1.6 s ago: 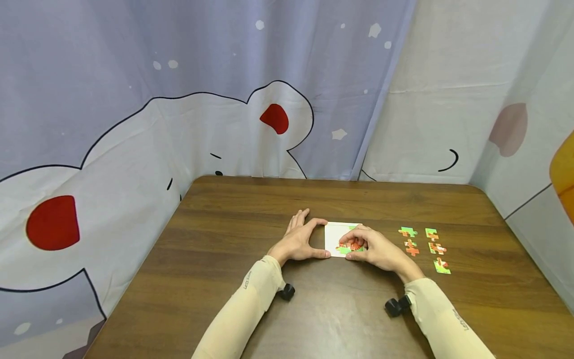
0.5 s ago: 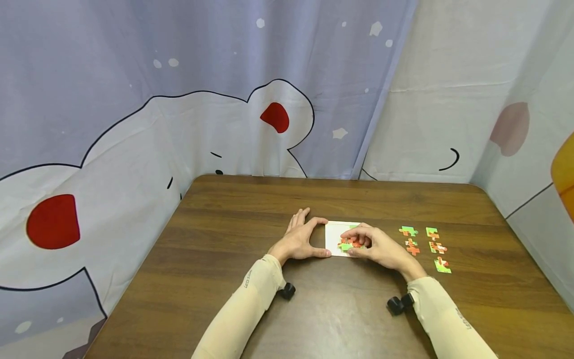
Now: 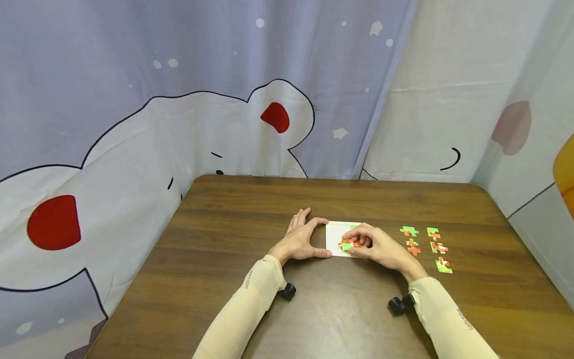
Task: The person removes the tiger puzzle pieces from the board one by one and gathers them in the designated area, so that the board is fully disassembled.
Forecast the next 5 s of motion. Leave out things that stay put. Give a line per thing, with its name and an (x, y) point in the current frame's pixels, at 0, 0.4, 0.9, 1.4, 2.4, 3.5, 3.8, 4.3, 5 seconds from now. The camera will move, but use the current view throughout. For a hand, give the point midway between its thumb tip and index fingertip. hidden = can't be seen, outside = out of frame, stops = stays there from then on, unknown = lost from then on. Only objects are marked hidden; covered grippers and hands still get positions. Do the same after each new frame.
orange and green puzzle edge piece: (346, 245) (348, 242) (357, 230) (382, 223) (424, 243) (419, 260) (419, 262) (418, 263) (423, 264)
right hand: (342, 245) (343, 242) (352, 231) (378, 224) (418, 243) (410, 258) (410, 260) (410, 258) (408, 234)

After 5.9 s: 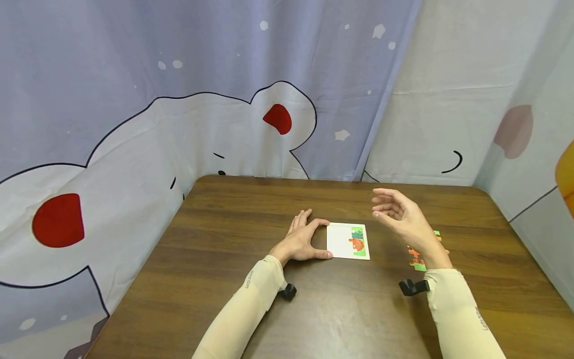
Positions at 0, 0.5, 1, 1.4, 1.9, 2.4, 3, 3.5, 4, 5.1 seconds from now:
right hand: (370, 202) (352, 215) (351, 223) (348, 231) (347, 236) (348, 236) (348, 231) (348, 232) (350, 228) (354, 229)

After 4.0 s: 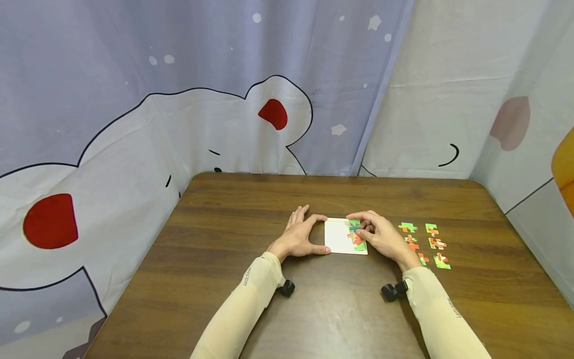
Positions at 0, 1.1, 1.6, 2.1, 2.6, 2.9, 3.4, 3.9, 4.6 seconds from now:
green and teal puzzle corner piece: (353, 225) (355, 225) (354, 221) (364, 213) (393, 206) (395, 211) (390, 220) (389, 225) (388, 226)
right hand: (348, 224) (351, 224) (350, 220) (360, 213) (387, 206) (389, 209) (385, 218) (384, 221) (384, 223)

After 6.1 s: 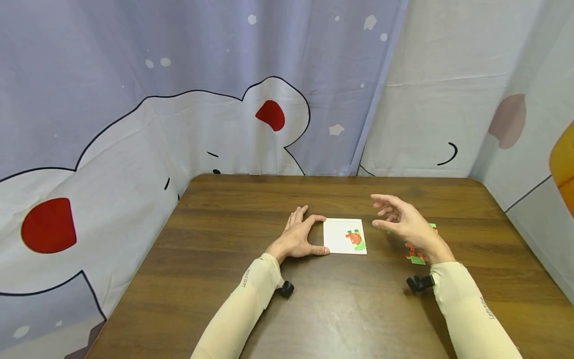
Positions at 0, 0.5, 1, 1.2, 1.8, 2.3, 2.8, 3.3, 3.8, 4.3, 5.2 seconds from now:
mostly orange puzzle edge piece: (353, 235) (353, 235) (353, 235) (354, 235) (353, 235) (354, 235) (353, 235) (354, 234) (356, 227) (373, 213) (391, 235)
right hand: (367, 210) (355, 225) (352, 235) (351, 236) (352, 234) (353, 236) (353, 236) (354, 234) (357, 226) (372, 213) (390, 236)

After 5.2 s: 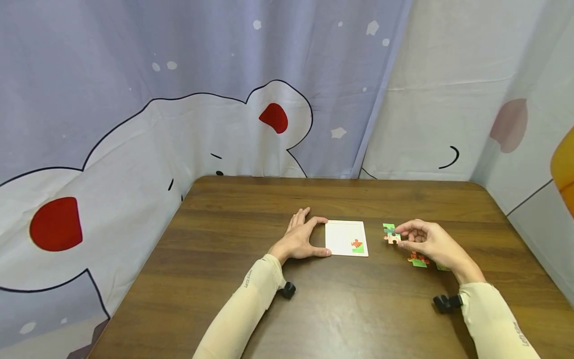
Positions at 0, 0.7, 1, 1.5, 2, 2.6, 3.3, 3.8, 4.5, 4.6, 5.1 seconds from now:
right hand: (392, 238) (390, 242) (390, 240) (389, 230) (373, 222) (355, 235) (352, 245) (353, 246) (352, 245) (352, 245) (356, 237)

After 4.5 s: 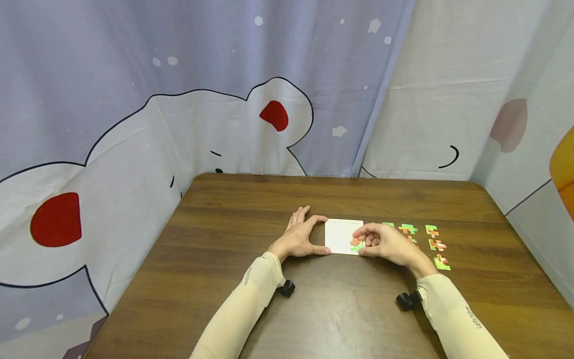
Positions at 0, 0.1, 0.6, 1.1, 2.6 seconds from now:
green and orange puzzle corner piece: (357, 245) (357, 244) (359, 236) (375, 221) (396, 256)
right hand: (352, 244) (352, 243) (356, 236) (372, 222) (391, 254)

